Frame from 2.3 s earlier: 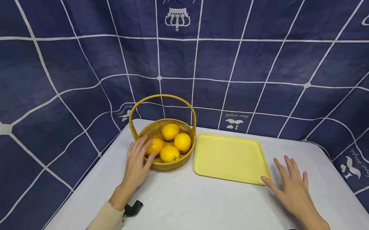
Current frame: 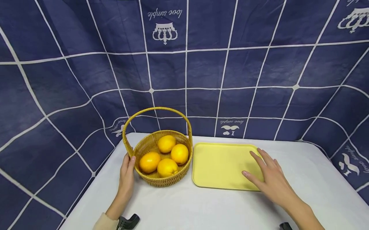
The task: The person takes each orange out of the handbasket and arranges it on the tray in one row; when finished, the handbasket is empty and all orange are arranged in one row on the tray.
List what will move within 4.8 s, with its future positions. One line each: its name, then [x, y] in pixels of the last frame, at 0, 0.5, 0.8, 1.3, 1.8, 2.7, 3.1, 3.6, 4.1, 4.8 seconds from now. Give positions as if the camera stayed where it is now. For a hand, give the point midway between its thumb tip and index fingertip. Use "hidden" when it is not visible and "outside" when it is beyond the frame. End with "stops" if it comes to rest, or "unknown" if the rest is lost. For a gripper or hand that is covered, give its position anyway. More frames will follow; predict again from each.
orange: [179, 154] [179, 154] [179, 154] [179, 154] [179, 154] [177, 152] [176, 151] [180, 150] [203, 138] [199, 152]
right hand: [247, 163] [201, 155] [184, 153] [173, 151] [166, 155] [171, 153] [170, 154] [175, 151] [198, 137] [196, 151]

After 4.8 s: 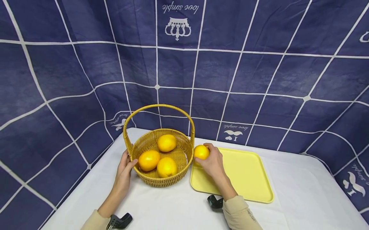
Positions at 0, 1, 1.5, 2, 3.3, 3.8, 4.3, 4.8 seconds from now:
orange: [167, 167] [167, 167] [167, 167] [167, 167] [166, 167] [165, 167] [167, 161] [185, 160]
right hand: [198, 153] [196, 141] [190, 144] [182, 150] [158, 169] [159, 169] [161, 161] [178, 159]

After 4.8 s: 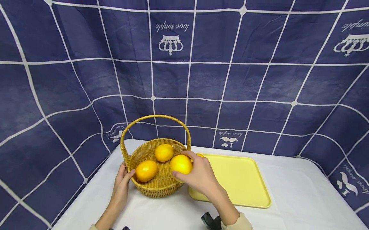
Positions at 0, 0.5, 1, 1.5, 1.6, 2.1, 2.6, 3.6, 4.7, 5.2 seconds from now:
orange: [181, 165] [211, 155] [217, 162] [215, 166] stops
right hand: [174, 165] [207, 151] [216, 158] [216, 160] [217, 158] [213, 151] [203, 152] [181, 162] [156, 162] [144, 165]

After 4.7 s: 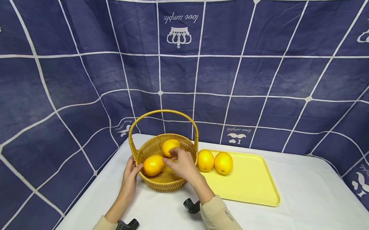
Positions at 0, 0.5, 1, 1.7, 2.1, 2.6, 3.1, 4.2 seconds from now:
orange: [154, 165] [154, 165] [151, 163] [156, 160] [168, 163] [196, 168] [227, 159] [242, 165]
right hand: [163, 158] [151, 160] [144, 165] [151, 159] [163, 164] [189, 168] [225, 156] [238, 163]

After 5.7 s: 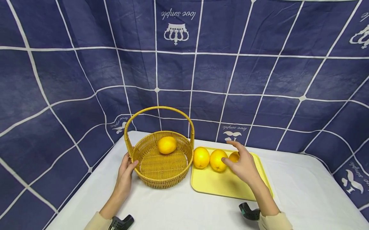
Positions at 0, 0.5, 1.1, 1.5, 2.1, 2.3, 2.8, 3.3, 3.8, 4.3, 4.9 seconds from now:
orange: [167, 145] [167, 145] [167, 145] [167, 145] [167, 145] [167, 145] [167, 145] [166, 147] [164, 151] [164, 152] [175, 152]
right hand: [224, 151] [212, 155] [197, 158] [181, 157] [166, 146] [165, 144] [163, 143] [161, 146] [159, 150] [158, 152] [167, 150]

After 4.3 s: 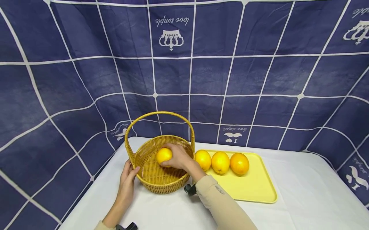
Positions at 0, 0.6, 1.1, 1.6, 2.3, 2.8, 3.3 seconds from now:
orange: [165, 157] [175, 156] [189, 158] [205, 156] [240, 157] [261, 155] [262, 164]
right hand: [158, 157] [167, 154] [182, 156] [200, 154] [238, 153] [262, 151] [262, 161]

